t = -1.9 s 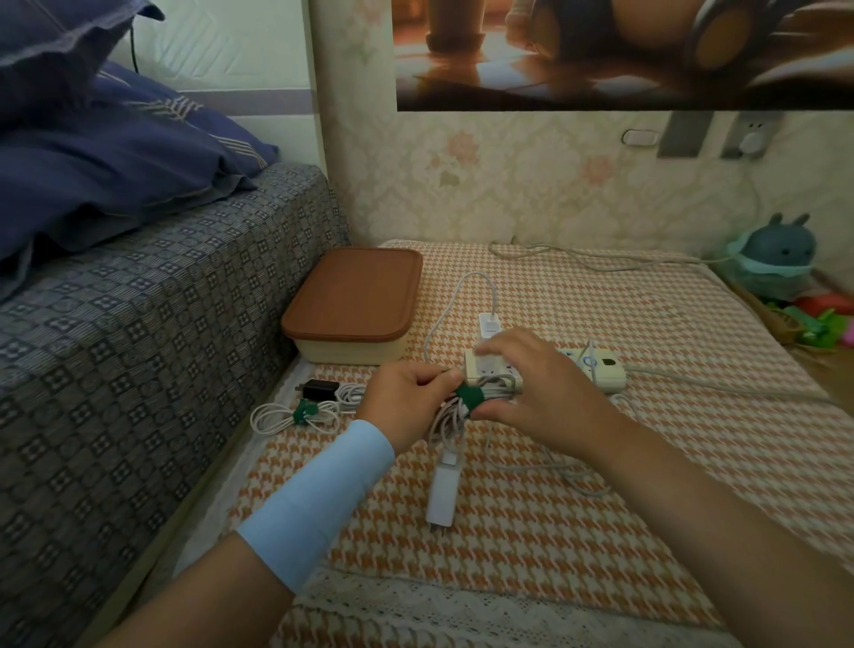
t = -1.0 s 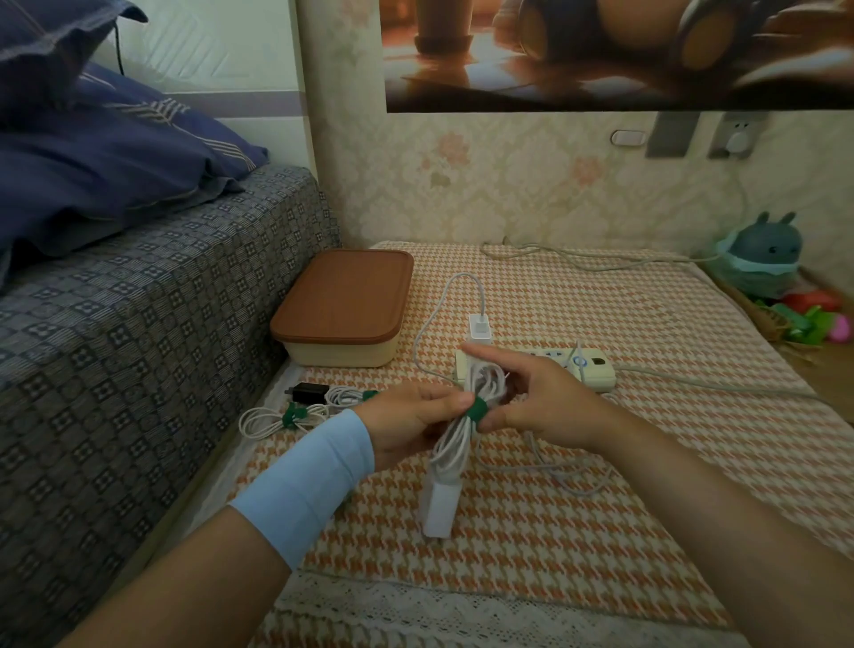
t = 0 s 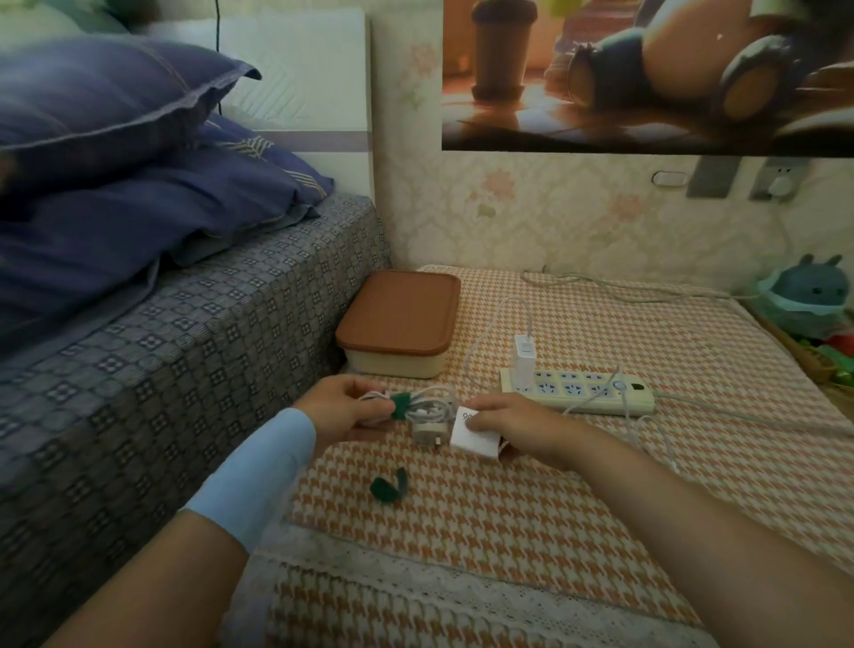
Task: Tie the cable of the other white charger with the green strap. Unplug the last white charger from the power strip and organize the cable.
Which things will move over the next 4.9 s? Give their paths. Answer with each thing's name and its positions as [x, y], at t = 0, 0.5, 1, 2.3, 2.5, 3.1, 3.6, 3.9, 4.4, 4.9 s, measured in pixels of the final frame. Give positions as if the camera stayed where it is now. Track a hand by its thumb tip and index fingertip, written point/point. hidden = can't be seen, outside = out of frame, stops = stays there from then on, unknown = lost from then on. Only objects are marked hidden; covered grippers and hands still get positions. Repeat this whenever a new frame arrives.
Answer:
white 90W charger with bundled cable: [456, 422] [379, 442] [377, 444] [382, 438] stops
white 33W charger with cable: [523, 361] [523, 361] [523, 361] [523, 361] [523, 361] [522, 343] [515, 353] [515, 352] [509, 305] [550, 365]
green velcro strap: [388, 488] [388, 488] [383, 477] [694, 454] [738, 450] stops
left hand: [392, 409]/[388, 399] [314, 431]/[329, 431] [363, 440]/[370, 403] [567, 367]/[574, 372] [512, 366]/[515, 360] [529, 386]/[518, 371] [511, 391]/[509, 394] [507, 390]/[506, 394] [533, 399]/[508, 379] [530, 379]/[533, 351]
right hand: [467, 418]/[457, 419] [386, 468]/[397, 427] [378, 486]/[395, 480] [716, 389]/[710, 378] [605, 340]/[598, 321] [495, 337]/[513, 320] [512, 355]/[498, 350] [512, 356]/[495, 350] [500, 302]/[490, 297] [536, 344]/[549, 321]

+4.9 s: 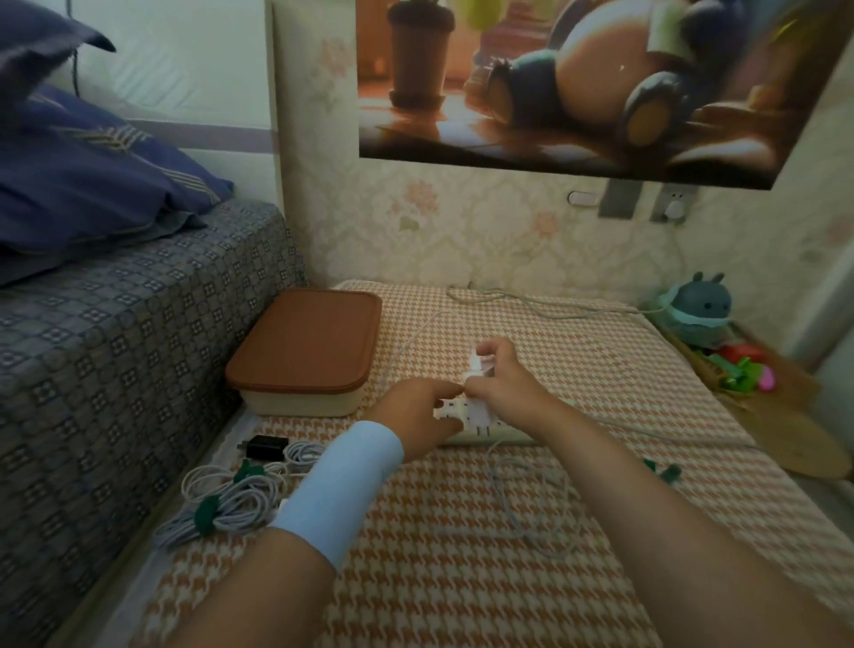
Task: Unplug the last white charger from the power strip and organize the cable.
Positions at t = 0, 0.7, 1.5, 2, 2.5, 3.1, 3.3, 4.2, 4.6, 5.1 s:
white 33W charger with cable: [479, 401] [502, 500] [548, 355] [535, 470] [541, 493] [555, 489] [558, 489] [559, 500] [567, 501] [555, 486]
left hand: [458, 419]/[461, 384] [503, 460]/[495, 416] [541, 484]/[525, 431] [487, 569]/[517, 559] [447, 583]/[453, 565] [428, 371]/[396, 419] [415, 402]/[451, 357] [350, 299]/[356, 337] [417, 312]/[417, 352] [377, 377]/[375, 363]
right hand: [463, 378]/[477, 350] [474, 526]/[486, 438] [523, 363]/[550, 323] [521, 498]/[514, 439] [519, 466]/[489, 465] [552, 409]/[549, 450] [548, 397]/[529, 407] [526, 422]/[512, 455] [474, 399]/[480, 429] [553, 405]/[552, 433]

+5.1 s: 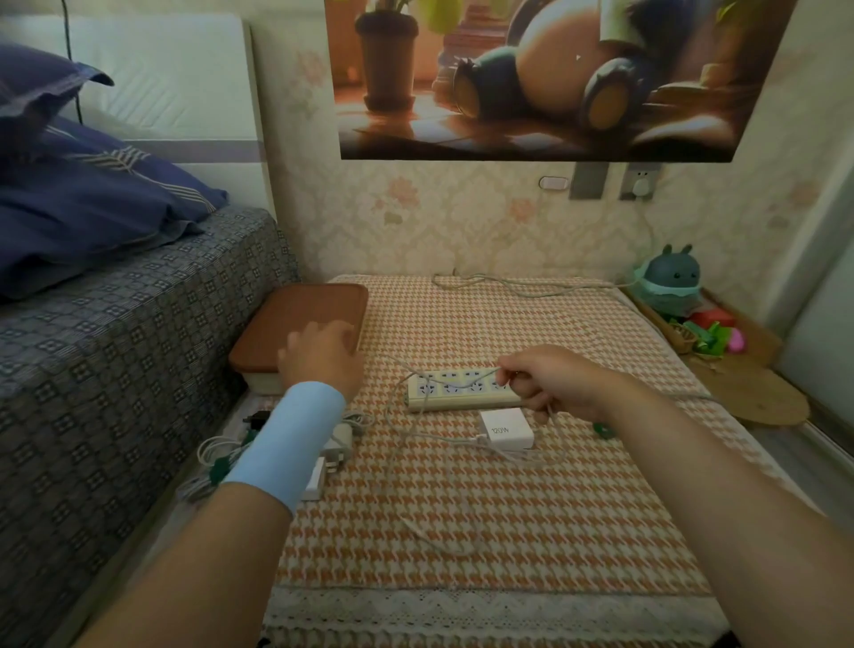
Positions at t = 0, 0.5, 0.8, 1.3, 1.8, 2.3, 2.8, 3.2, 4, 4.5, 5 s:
white 33W charger with cable: [506, 429] [508, 431] [509, 429] [509, 431] [508, 430] [508, 430] [507, 429] [507, 432] [503, 430] [440, 429] [519, 411]
left hand: [354, 349]/[353, 338] [469, 343]/[435, 361] [375, 299]/[355, 338] [462, 376]/[494, 352] [378, 307]/[388, 337] [459, 365]/[492, 327] [353, 319]/[348, 347] [446, 374]/[466, 351] [390, 368]/[382, 386] [403, 414]/[427, 409] [454, 358]/[434, 382]
right hand: [502, 362]/[500, 385] [485, 395]/[507, 411] [514, 395]/[532, 414] [462, 398]/[472, 401] [513, 383]/[497, 371] [473, 383]/[473, 404] [506, 381]/[534, 408] [456, 393]/[457, 407] [475, 394]/[466, 399] [444, 429]/[465, 436] [501, 339]/[492, 354]

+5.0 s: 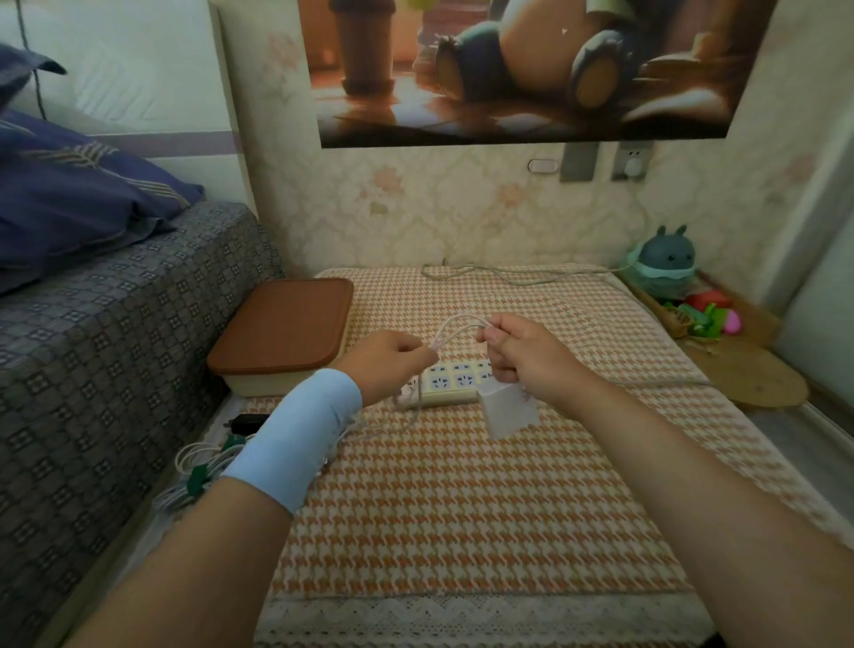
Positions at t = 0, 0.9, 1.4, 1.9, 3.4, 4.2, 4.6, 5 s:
white 33W charger with cable: [507, 406] [505, 455] [509, 439] [543, 442] [504, 462] [515, 470] [519, 475] [527, 479]
left hand: [437, 353]/[417, 379] [447, 305]/[452, 327] [456, 314]/[465, 326] [442, 375]/[455, 312] [435, 337]/[442, 358] [355, 326]/[337, 301] [450, 345]/[469, 336] [448, 386]/[425, 410]
right hand: [487, 331]/[477, 347] [487, 382]/[484, 311] [461, 371]/[458, 373] [445, 356]/[458, 375] [430, 385]/[445, 410] [437, 393]/[449, 428] [450, 397]/[462, 428] [454, 407]/[468, 429]

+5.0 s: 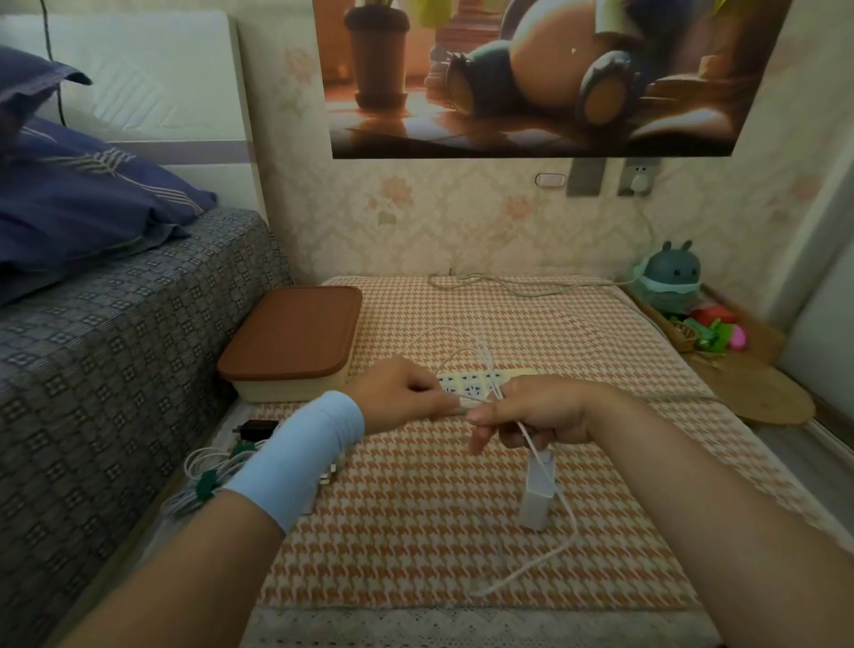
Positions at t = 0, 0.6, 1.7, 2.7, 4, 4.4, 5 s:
white 33W charger with cable: [538, 492] [528, 486] [530, 489] [520, 488] [509, 476] [505, 477] [526, 466]
left hand: [460, 397]/[437, 421] [368, 321]/[366, 351] [474, 409]/[469, 374] [382, 358]/[378, 368] [419, 360]/[431, 383] [424, 351]/[429, 371] [475, 377]/[480, 402]
right hand: [465, 419]/[479, 441] [456, 416]/[463, 442] [458, 427]/[476, 451] [454, 446]/[461, 456] [456, 417]/[458, 422] [447, 404]/[452, 416] [475, 390]/[484, 405]

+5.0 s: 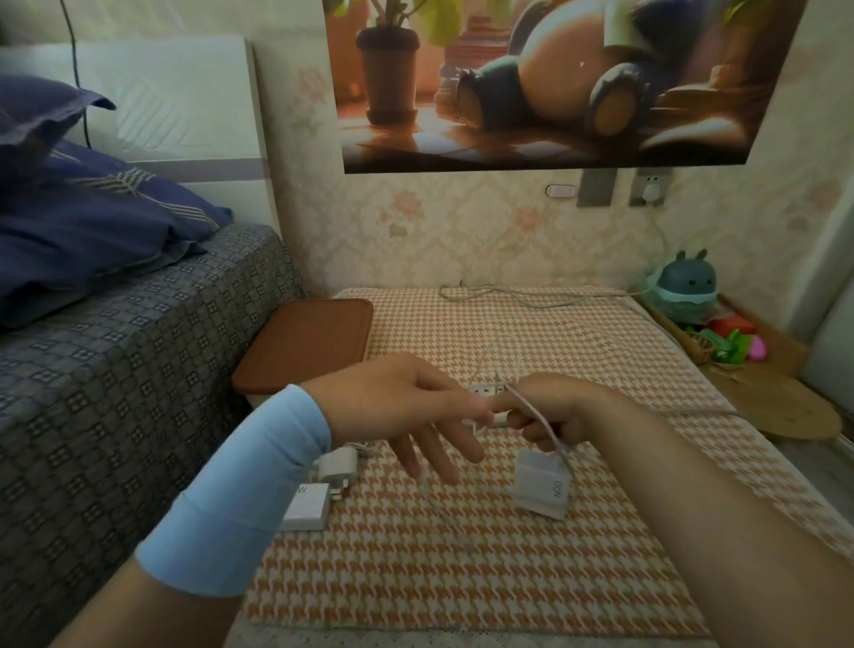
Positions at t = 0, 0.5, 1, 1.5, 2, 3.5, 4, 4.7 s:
white 33W charger with cable: [540, 484] [516, 497] [531, 482] [537, 478] [531, 489] [529, 489] [533, 474] [498, 464]
left hand: [489, 396]/[493, 420] [466, 438]/[481, 369] [425, 366]/[432, 388] [434, 352]/[449, 374] [428, 319]/[420, 355] [463, 447]/[455, 444] [471, 376]/[455, 401] [468, 363]/[466, 366]
right hand: [487, 405]/[497, 420] [457, 422]/[468, 426] [501, 377]/[484, 391] [495, 362]/[495, 385] [417, 455]/[430, 450] [474, 443]/[478, 445] [479, 403]/[486, 409] [462, 391]/[469, 408]

